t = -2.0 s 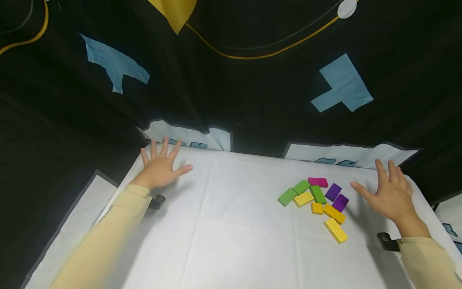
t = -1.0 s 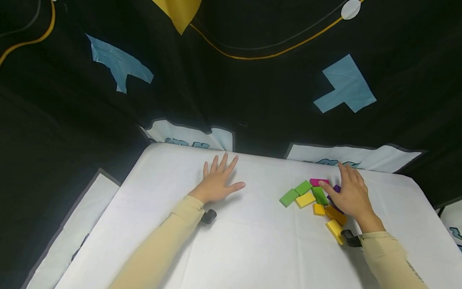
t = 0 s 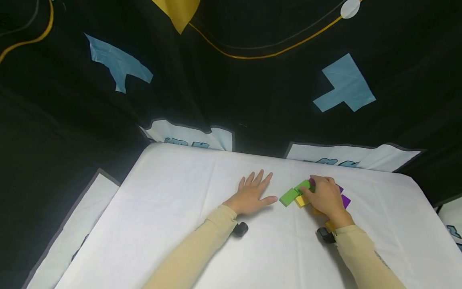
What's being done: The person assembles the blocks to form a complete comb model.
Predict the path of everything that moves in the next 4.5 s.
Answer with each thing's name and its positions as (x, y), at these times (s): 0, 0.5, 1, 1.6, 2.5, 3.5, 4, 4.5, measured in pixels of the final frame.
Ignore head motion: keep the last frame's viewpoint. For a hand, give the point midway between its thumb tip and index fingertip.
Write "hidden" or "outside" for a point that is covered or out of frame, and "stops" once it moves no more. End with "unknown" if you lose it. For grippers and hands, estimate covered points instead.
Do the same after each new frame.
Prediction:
green rectangular block: (289, 197) (289, 197) (289, 197) (283, 194) (269, 189) (261, 183) stops
green rectangular block: (303, 186) (302, 186) (302, 186) (300, 187) (298, 186) (297, 184) (295, 181) (289, 172)
left hand: (268, 184) (280, 193) (281, 197) (278, 192) (265, 189) (257, 182) stops
right hand: (300, 182) (297, 184) (297, 185) (296, 184) (292, 184) (291, 183) (290, 181) (284, 171)

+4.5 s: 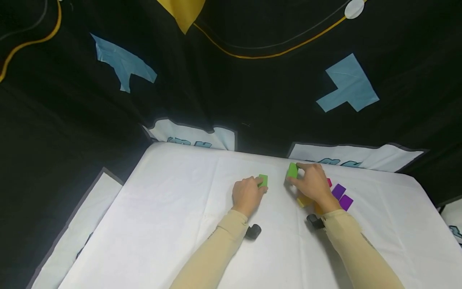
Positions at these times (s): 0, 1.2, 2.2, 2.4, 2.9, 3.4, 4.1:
green rectangular block: (292, 172) (268, 166) (265, 167) stops
right hand: (287, 171) (263, 165) stops

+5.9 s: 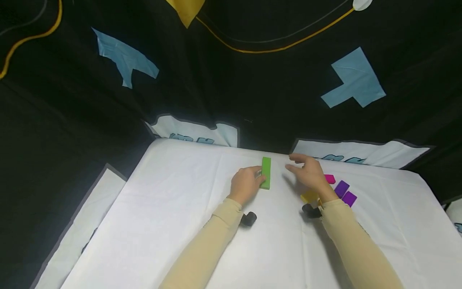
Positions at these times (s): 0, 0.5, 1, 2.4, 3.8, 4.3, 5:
yellow rectangular block: (310, 197) (310, 197) (310, 196) (305, 197) (286, 196) (275, 199) (265, 200)
right hand: (282, 160) (304, 181) (304, 201) (299, 195) (279, 195) (267, 198) (258, 200)

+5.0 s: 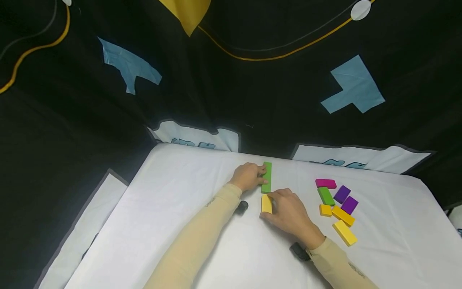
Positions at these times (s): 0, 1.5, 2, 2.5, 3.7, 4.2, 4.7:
right hand: (259, 204) (261, 206) (261, 204) (261, 204) (288, 197) (315, 199) (326, 204)

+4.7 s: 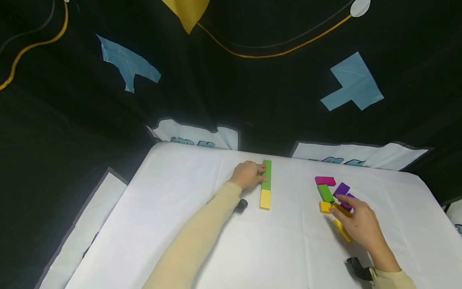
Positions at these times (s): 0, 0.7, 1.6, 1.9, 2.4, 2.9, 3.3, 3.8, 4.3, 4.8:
small orange square block: (325, 207) (325, 207) (322, 210) (321, 211) (321, 209) (313, 208) (303, 209) (292, 211) (279, 212) (272, 213)
right hand: (326, 202) (322, 208) (314, 209) (313, 210) (313, 209) (305, 206) (295, 208) (282, 210) (271, 211) (263, 213)

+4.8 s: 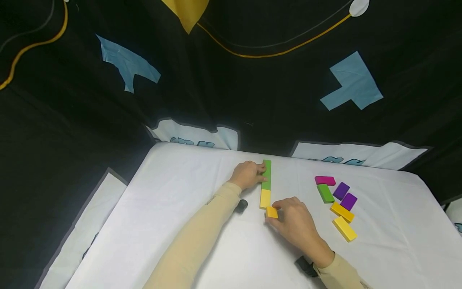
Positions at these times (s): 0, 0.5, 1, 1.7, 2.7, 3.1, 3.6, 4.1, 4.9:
right hand: (263, 213) (260, 215) (258, 217) (261, 216) (260, 216) (260, 215) (260, 214) (262, 212) (302, 202)

